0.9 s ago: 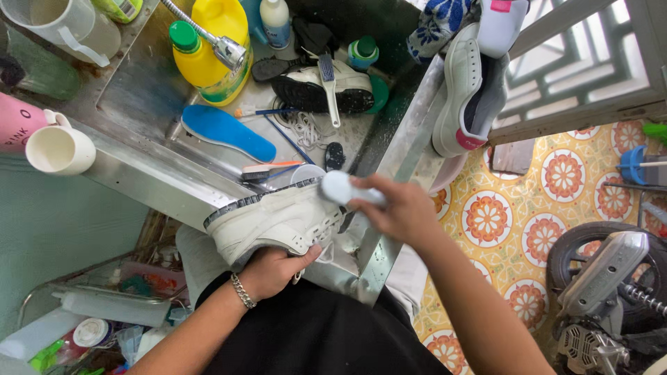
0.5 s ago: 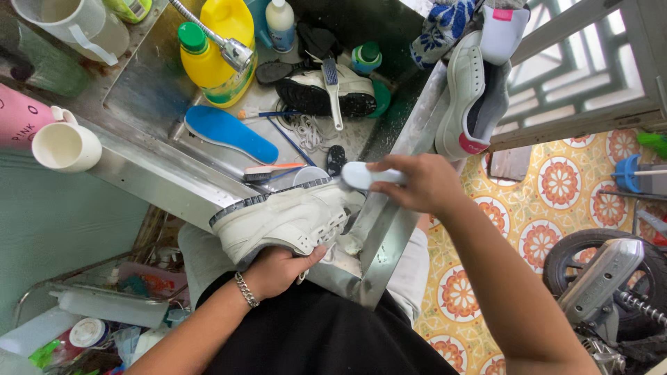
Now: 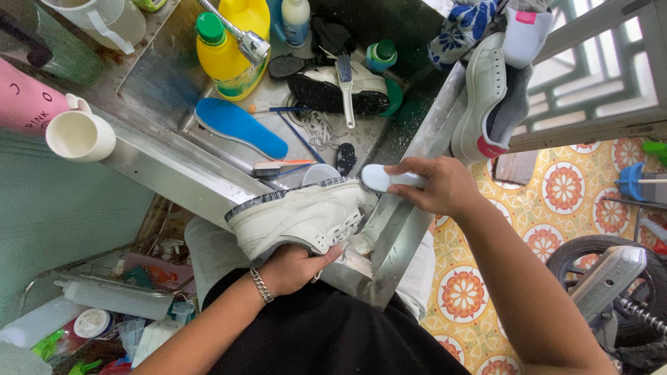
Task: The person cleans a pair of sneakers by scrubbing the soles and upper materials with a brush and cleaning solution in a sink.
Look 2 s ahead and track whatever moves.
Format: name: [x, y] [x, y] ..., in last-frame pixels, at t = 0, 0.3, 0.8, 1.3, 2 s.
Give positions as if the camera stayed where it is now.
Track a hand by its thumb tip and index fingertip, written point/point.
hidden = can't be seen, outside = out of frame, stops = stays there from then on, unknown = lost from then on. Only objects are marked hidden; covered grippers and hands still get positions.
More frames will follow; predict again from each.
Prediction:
white sneaker with black sole: [298, 217] [284, 227] [303, 216] [293, 171] [330, 210]
pale blue scrub brush: [391, 179] [303, 194] [331, 223] [423, 193] [373, 204]
left hand: [339, 252]/[341, 227] [336, 252]/[339, 232] [348, 255]/[354, 235] [326, 213]/[316, 207] [289, 253]/[305, 235]
right hand: [386, 190]/[386, 170] [315, 209]/[314, 187] [340, 241]/[337, 217] [425, 207]/[429, 195] [340, 246]/[334, 208]

